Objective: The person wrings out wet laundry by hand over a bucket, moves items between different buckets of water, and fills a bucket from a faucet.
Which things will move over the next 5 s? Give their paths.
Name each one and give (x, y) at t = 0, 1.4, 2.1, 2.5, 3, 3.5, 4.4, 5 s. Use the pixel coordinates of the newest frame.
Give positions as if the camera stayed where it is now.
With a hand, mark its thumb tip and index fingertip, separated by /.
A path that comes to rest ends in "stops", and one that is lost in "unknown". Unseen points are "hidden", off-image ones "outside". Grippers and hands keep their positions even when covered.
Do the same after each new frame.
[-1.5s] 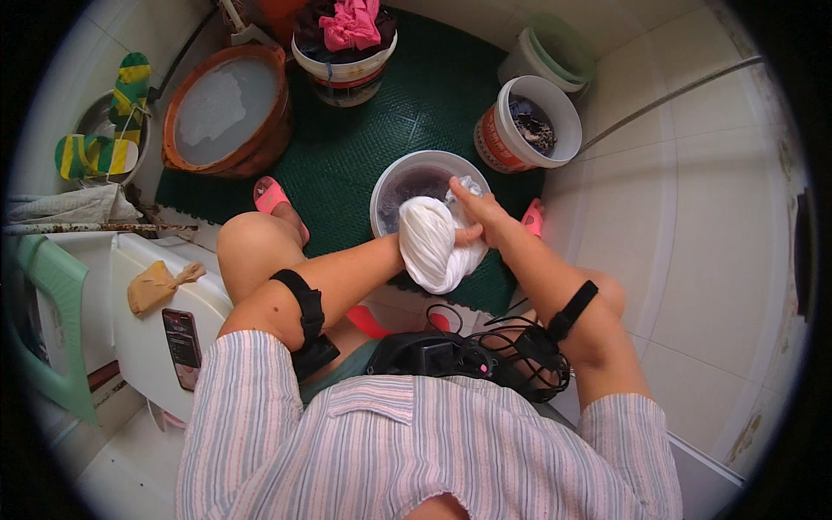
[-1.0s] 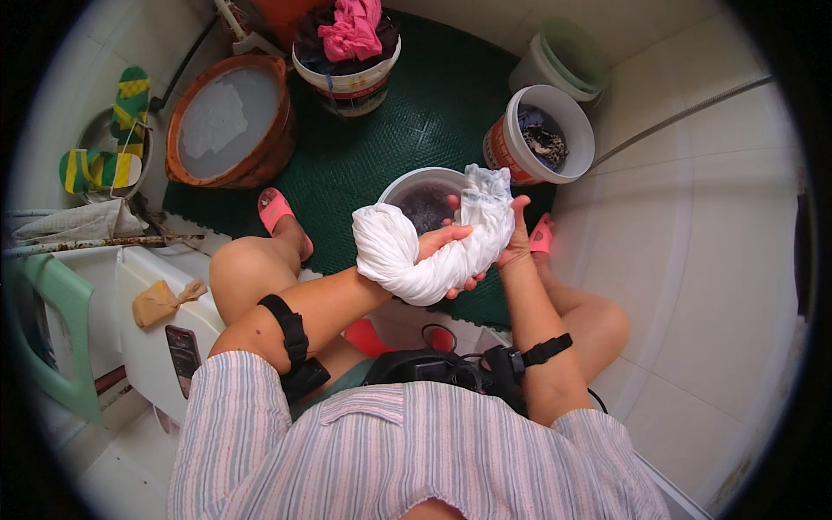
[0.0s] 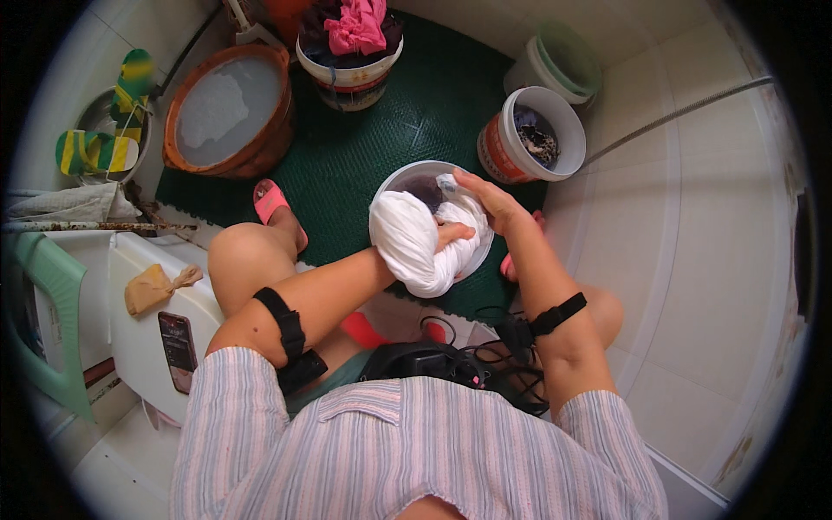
white garment: (416, 243) (456, 250) (420, 231) (437, 232) (426, 156) (457, 248) (589, 120) (579, 97)
left hand: (459, 231)/(453, 235) (452, 216)/(462, 214) (471, 218)/(469, 209) (465, 200)/(466, 196) (425, 129)/(430, 111) (480, 249)/(488, 233) (451, 188)/(455, 196) (436, 200)/(438, 200)
right hand: (444, 172)/(435, 179) (445, 192)/(448, 185) (445, 155)/(456, 150) (418, 249)/(378, 199) (526, 163)/(524, 150) (458, 202)/(458, 193) (653, 40)/(647, 38) (657, 57)/(662, 72)

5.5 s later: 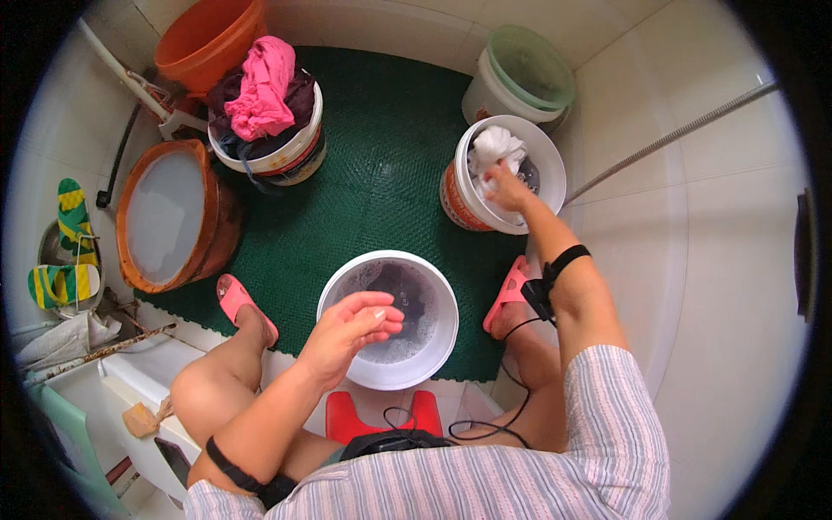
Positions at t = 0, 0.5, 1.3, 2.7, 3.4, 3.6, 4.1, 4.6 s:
white garment: (497, 149) (486, 159) (492, 167) (486, 159) stops
small dark patterned garment: (397, 296) (397, 296) (397, 296) hidden (427, 277) (415, 257) (412, 281) (412, 301)
left hand: (368, 315)/(377, 304) (333, 332)/(346, 320) unknown
right hand: (474, 196)/(470, 176) (458, 209)/(451, 185) (500, 206)/(489, 152) (374, 323)/(368, 298) (455, 239)/(456, 235) (436, 245)/(435, 225) (414, 302)/(411, 289) (426, 291)/(423, 270)

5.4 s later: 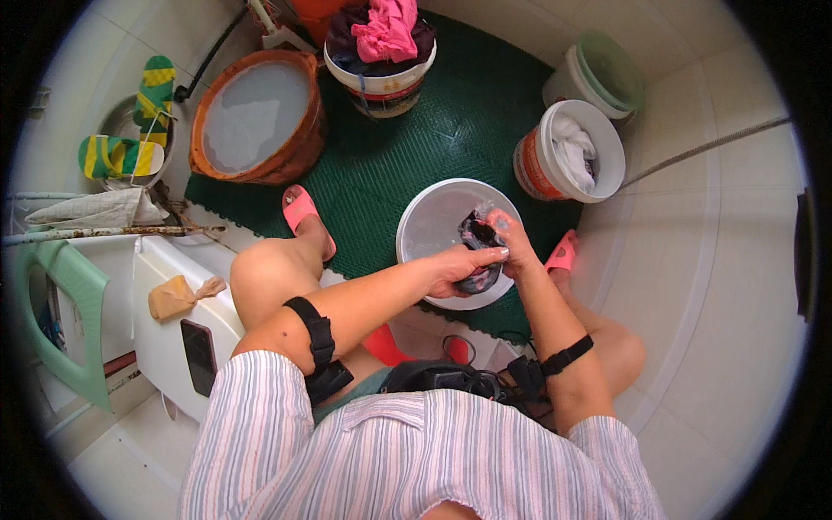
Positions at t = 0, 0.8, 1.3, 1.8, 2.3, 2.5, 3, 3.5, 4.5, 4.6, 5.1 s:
small dark patterned garment: (478, 247) (486, 241) (492, 250) (508, 247) (497, 237) (491, 241) (575, 159) (570, 139) (570, 139) (570, 139) (559, 138)
left hand: (490, 249)/(489, 263) (479, 224)/(484, 243) (505, 246)/(502, 260) (512, 225)/(522, 251) (505, 259)/(495, 260) (497, 260)/(488, 250) (491, 230)/(463, 198) (473, 239)/(459, 204) (470, 222)/(454, 196) (460, 227)/(447, 202) (434, 254)/(423, 221)
right hand: (470, 222)/(477, 222) (525, 213)/(488, 201) (484, 209)/(476, 196) (515, 211)/(507, 203) (459, 205)/(470, 214) (456, 207)/(470, 214) (591, 126)/(590, 138) (732, 109)/(716, 102) (628, 102)/(627, 98) (549, 163)/(560, 150) (527, 157)/(539, 160)

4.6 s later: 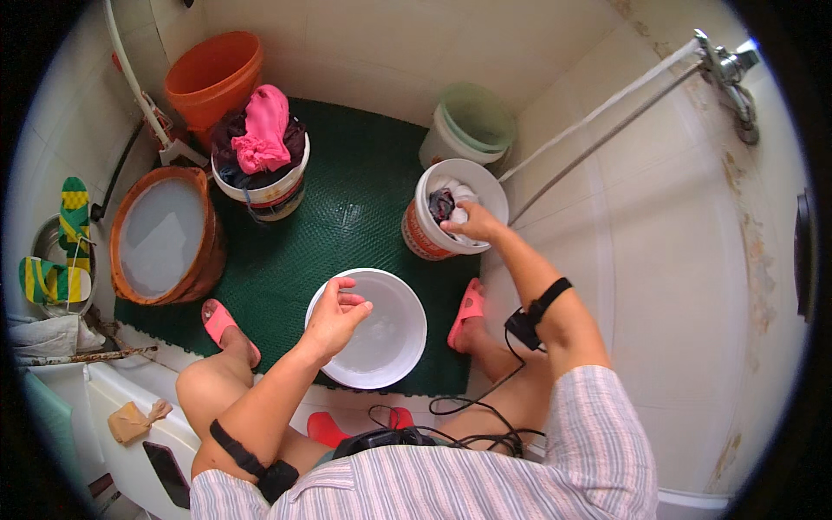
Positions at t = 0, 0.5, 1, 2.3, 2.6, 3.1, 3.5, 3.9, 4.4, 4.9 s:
white bucket with worn dark and red label: (265, 182) (265, 182) (265, 182) (286, 184) (314, 216) stops
bundle of pink and maroon clothes: (263, 133) (263, 133) (263, 133) (263, 133) (263, 133) (292, 190) (374, 116) (375, 178) stops
blue garment with drawstring: hidden hidden hidden (305, 181) (305, 181) (305, 181) (305, 181) (342, 230) (370, 166) (433, 232)
left hand: (363, 308)/(347, 286) (340, 341)/(325, 312) (339, 351)/(326, 326) (386, 243)/(360, 222) (389, 238)/(364, 217) (348, 239)/(329, 219) (308, 229)/(290, 215) (301, 223)/(283, 207) (295, 183)/(276, 174) (361, 219)/(388, 223)
right hand: (440, 221)/(450, 205) (421, 219)/(435, 217) (436, 221)/(453, 212) (343, 211)/(340, 196) (384, 219)/(394, 208) (325, 215)/(320, 184) (401, 143)/(406, 107) (365, 239)/(338, 227) (432, 143)/(415, 132) (531, 175)/(537, 161)

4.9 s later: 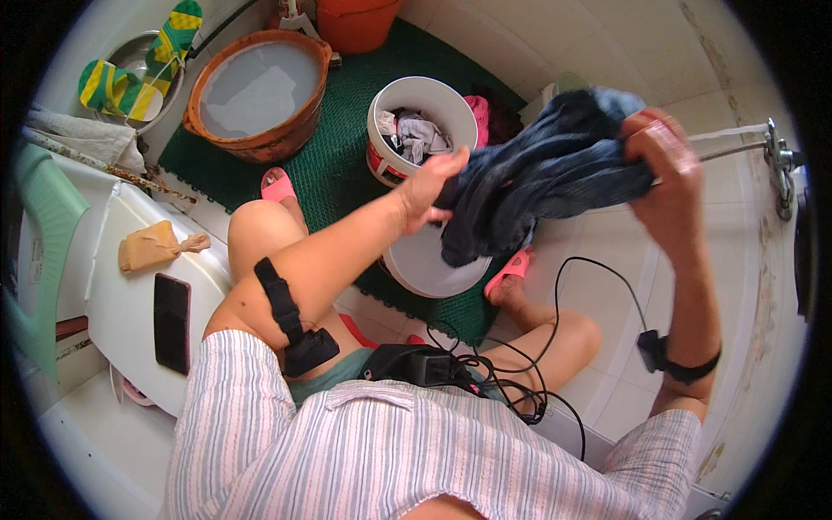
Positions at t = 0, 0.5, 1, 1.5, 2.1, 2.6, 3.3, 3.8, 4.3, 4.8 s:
blue garment with drawstring: (539, 172) (432, 248) (416, 268) (416, 278) (421, 262) (422, 247) (430, 253) stops
light grey garment: (420, 136) (420, 136) (420, 136) (420, 136) (420, 136) (420, 136) (400, 149) (444, 139) (422, 241) (416, 250)
left hand: (458, 146)/(470, 162) (436, 161)/(433, 173) (401, 137)/(402, 136) (389, 140)/(389, 137) (408, 130)/(403, 125) (413, 104)/(400, 98) (360, 139)/(342, 121) (384, 111)/(363, 101) (389, 105)/(367, 94) (369, 131)/(358, 116)
right hand: (615, 168)/(627, 157) (424, 275)/(409, 228) (406, 270)/(388, 242) (394, 270)/(399, 250) (399, 251)/(404, 249) (419, 244)/(423, 251) (396, 187)/(396, 127) (438, 161)/(434, 133) (397, 276)/(400, 239) (388, 275)/(397, 252)

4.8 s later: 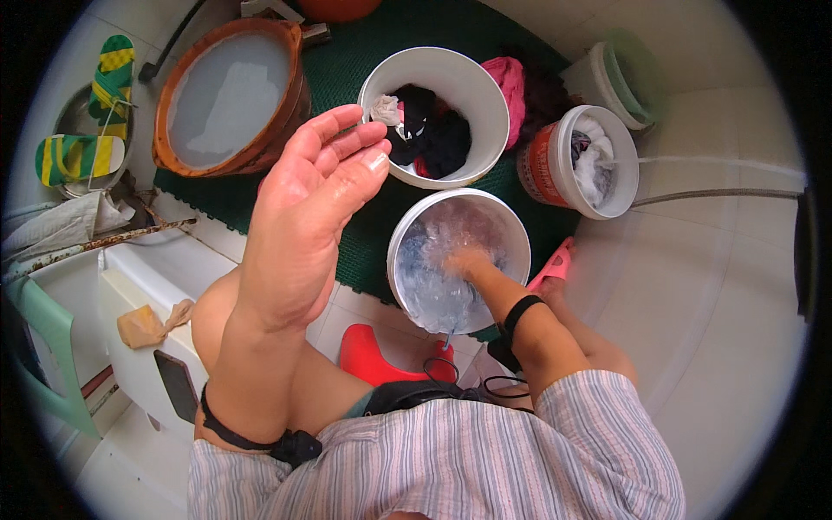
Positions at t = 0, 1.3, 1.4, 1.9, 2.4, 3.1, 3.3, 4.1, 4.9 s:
light grey garment: (449, 244) (466, 232) (466, 232) (466, 232) hidden hidden hidden hidden hidden
black garment with white trim: (429, 133) (424, 136) (434, 126) (566, 205) (463, 243) (465, 250) stops
left hand: (359, 143)/(353, 110) (375, 144)/(352, 113) (369, 120)/(347, 97) (401, 67)/(366, 56) (407, 66)/(368, 53) (392, 94)/(361, 76) (376, 107)/(353, 87) (397, 76)/(364, 61) (375, 128)/(358, 101)
right hand: (422, 258)/(432, 231) (411, 128)/(417, 102) (437, 121)/(443, 96) (627, 202)/(624, 141) (454, 255)/(459, 202) (437, 272)/(440, 218) (439, 274)/(437, 224) (446, 257)/(455, 222) (437, 261)/(439, 233)

